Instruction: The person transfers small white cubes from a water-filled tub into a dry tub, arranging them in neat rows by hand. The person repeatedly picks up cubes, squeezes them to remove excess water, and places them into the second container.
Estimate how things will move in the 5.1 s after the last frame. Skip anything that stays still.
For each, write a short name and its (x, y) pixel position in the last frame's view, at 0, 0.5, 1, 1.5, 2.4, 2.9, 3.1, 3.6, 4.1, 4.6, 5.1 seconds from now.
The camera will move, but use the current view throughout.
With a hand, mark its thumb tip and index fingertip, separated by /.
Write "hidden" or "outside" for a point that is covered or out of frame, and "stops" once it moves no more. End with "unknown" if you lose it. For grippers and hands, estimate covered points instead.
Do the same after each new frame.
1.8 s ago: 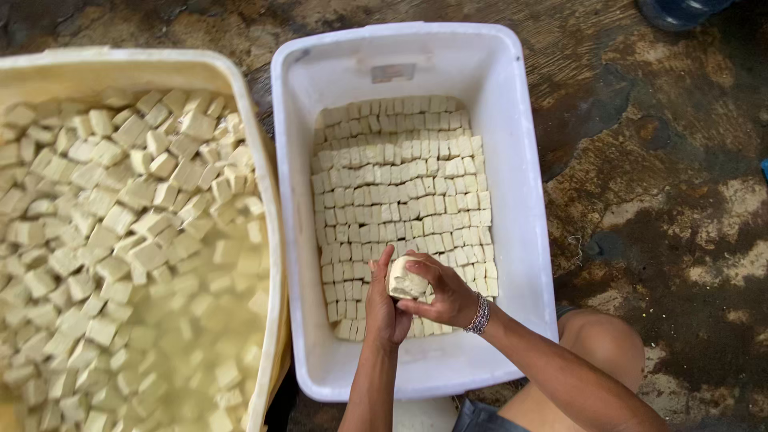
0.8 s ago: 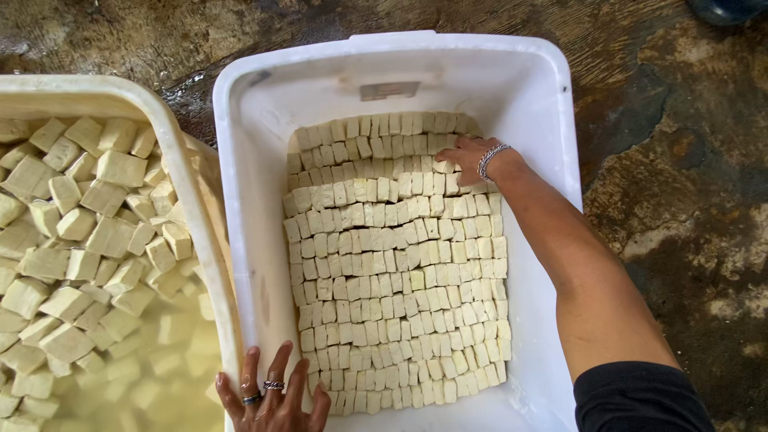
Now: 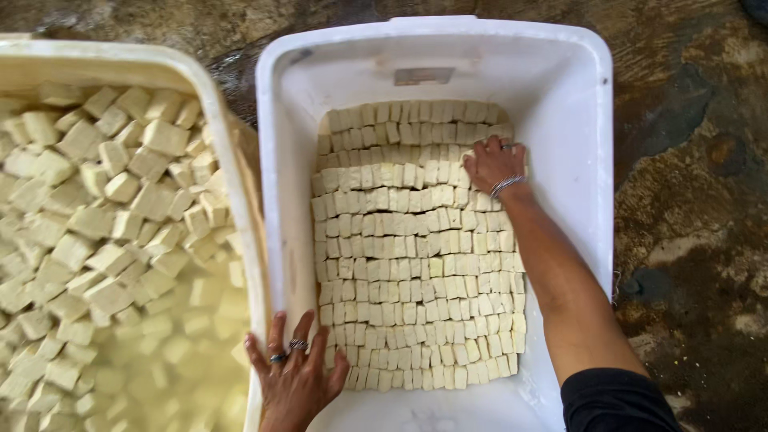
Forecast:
stack of white tofu cubes: (494, 154) (490, 132) stops
stack of white tofu cubes: hidden hidden hidden hidden hidden (210, 276) (218, 274) (163, 287) (222, 281) (197, 301) (234, 344)
left hand: (335, 352)/(321, 331) (343, 341)/(329, 320) (328, 346)/(321, 324) (48, 427)/(62, 401) outside outside outside outside outside outside outside
right hand: (465, 159)/(475, 146) (490, 164)/(483, 142) (284, 179)/(269, 173) (303, 220)/(293, 213) (308, 285)/(288, 281) (218, 290)/(202, 265) (229, 286)/(207, 260) (188, 300)/(161, 282) (253, 291)/(215, 285) (220, 323)/(191, 291) (272, 361)/(220, 346)

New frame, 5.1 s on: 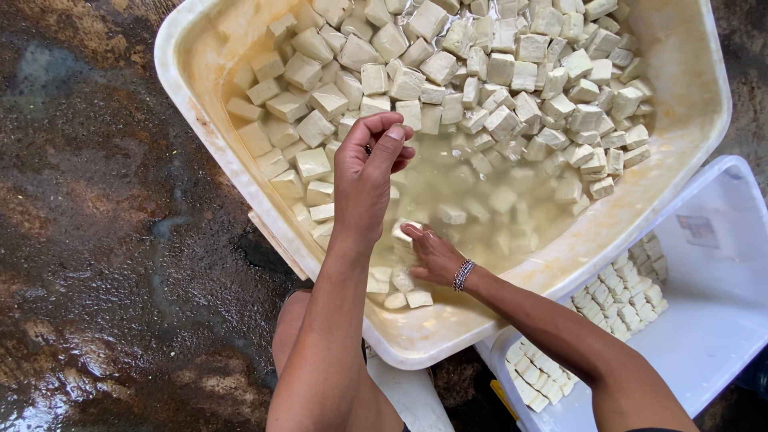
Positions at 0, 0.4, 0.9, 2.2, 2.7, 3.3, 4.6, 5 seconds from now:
stack of white tofu cubes: (407, 232) (407, 232) (537, 281) (573, 354) (641, 277) (594, 266) hidden hidden
left hand: (397, 130)/(401, 120) (398, 133)/(400, 124) (499, 258)/(520, 261) (563, 330)/(567, 341) (463, 345)/(468, 325) (425, 367)/(426, 350) (519, 369)/(526, 357) (473, 204)/(469, 191)
right hand: (413, 269)/(402, 223) (403, 258)/(405, 205) (495, 306)/(578, 285) (540, 367)/(602, 358) (616, 287)/(652, 272) (592, 282)/(586, 255) (561, 162)/(562, 151) (522, 154)/(534, 151)

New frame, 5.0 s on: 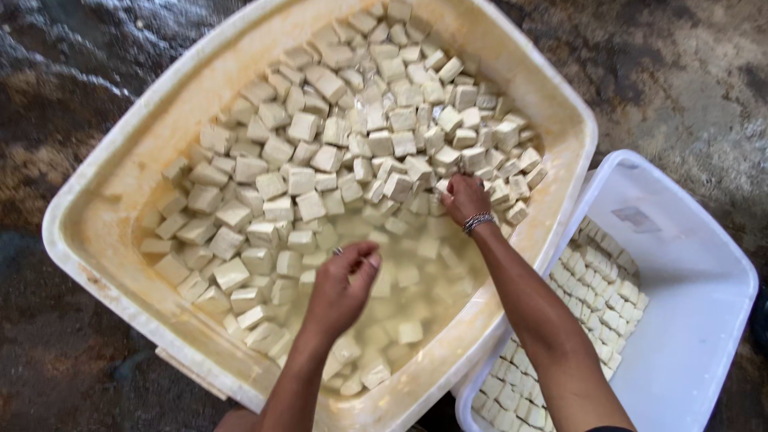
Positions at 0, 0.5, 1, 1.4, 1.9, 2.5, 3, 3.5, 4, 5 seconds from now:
stack of white tofu cubes: (444, 188) (440, 153) (427, 160) (433, 163) (410, 131) (427, 129) (417, 134) (424, 126) (417, 180) (416, 176)
left hand: (377, 261)/(375, 250) (338, 244)/(343, 238) (342, 242)/(347, 235) (345, 241)/(349, 234) (344, 240)/(348, 236) (350, 241)/(353, 236) (356, 243)/(357, 236) (354, 244)/(355, 236) (357, 244)/(359, 237) (356, 254)/(357, 244)
right hand: (443, 195)/(453, 189) (443, 165)/(448, 148) (422, 167)/(439, 146) (427, 172)/(445, 150) (400, 150)/(414, 120) (413, 146)/(436, 113) (409, 154)/(427, 119) (413, 145)/(442, 110) (393, 190)/(443, 168) (390, 182)/(447, 165)

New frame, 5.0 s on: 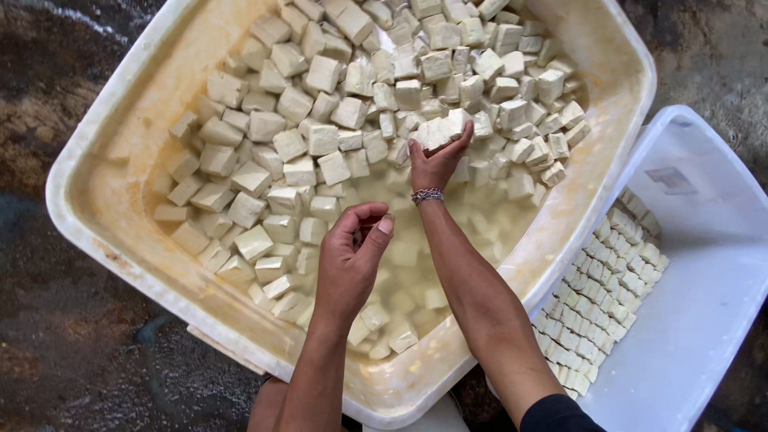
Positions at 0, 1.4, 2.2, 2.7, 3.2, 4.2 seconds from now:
stack of white tofu cubes: (440, 131) (560, 196) (543, 210) (560, 212) hidden hidden
left hand: (388, 223)/(387, 211) (515, 279)/(489, 263) (513, 280)/(485, 265) (517, 278)/(493, 263) (538, 269)/(513, 258) (437, 264)/(420, 240)
right hand: (411, 138)/(478, 118) (574, 211)/(568, 183) (541, 213)/(538, 202) (583, 232)/(593, 228) (590, 170)/(591, 163) (484, 121)/(510, 108)

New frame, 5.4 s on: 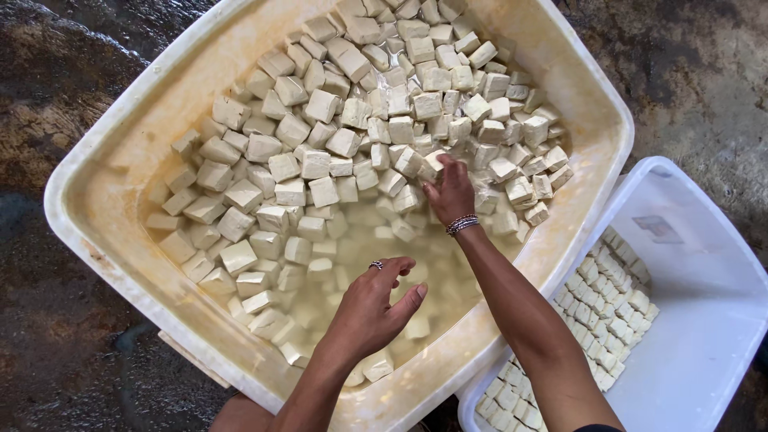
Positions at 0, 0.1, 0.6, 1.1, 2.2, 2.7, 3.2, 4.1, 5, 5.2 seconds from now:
stack of white tofu cubes: (432, 166) (429, 168) (425, 165) (595, 240) (524, 221) hidden hidden hidden hidden hidden
stack of white tofu cubes: hidden hidden hidden hidden hidden hidden hidden hidden (490, 165) (460, 189)
left hand: (422, 287)/(409, 263) (424, 287)/(410, 262) (424, 289)/(412, 261) (465, 337)/(454, 310) (484, 330)/(463, 306) (492, 327)/(467, 311) (506, 323)/(478, 315) (535, 322)/(506, 301) stops
right hand: (428, 180)/(446, 154) (424, 188)/(436, 158) (422, 188)/(434, 148) (576, 260)/(621, 210) (526, 231)/(516, 209) (520, 220)/(529, 206) (587, 200)/(587, 195) (502, 197)/(506, 180) (482, 180)/(491, 148) (460, 207)/(462, 178)

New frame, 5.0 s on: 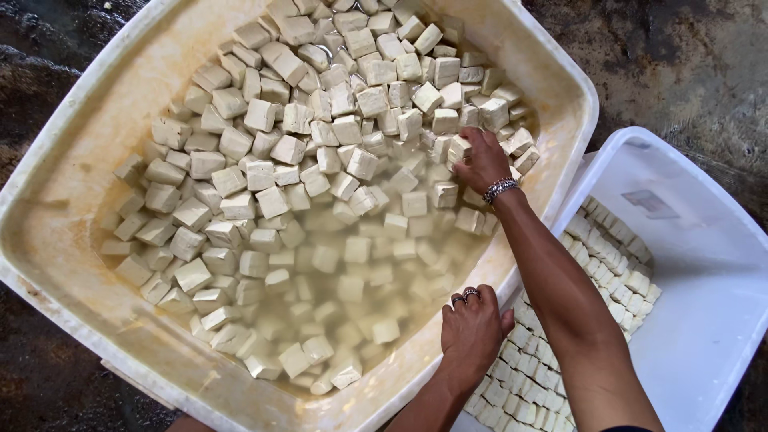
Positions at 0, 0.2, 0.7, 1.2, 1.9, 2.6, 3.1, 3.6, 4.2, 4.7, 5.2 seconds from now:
stack of white tofu cubes: (458, 150) (428, 179) (405, 197) (353, 207) (351, 214) (363, 214) (355, 224) (363, 223) (418, 174) (573, 261) (633, 398)
single white tofu cube: hidden hidden hidden hidden hidden hidden hidden hidden hidden (388, 235) (532, 348)
left hand: (510, 314)/(480, 298) (511, 313)/(482, 296) (510, 311)/(482, 293) (512, 311)/(491, 296) (517, 314)/(490, 293) (517, 317)/(489, 295) (517, 319)/(490, 295) (518, 316)/(493, 296) (501, 291)/(485, 277) (400, 242)/(382, 230) (521, 325)/(530, 322)
right hand: (453, 167)/(458, 132) (430, 197)/(426, 167) (421, 206)/(388, 193) (370, 219)/(347, 203) (362, 219)/(337, 212) (386, 216)/(357, 212) (380, 229)/(340, 231) (382, 221)/(351, 227) (410, 200)/(429, 148) (543, 283)/(598, 245) (581, 412)/(665, 403)

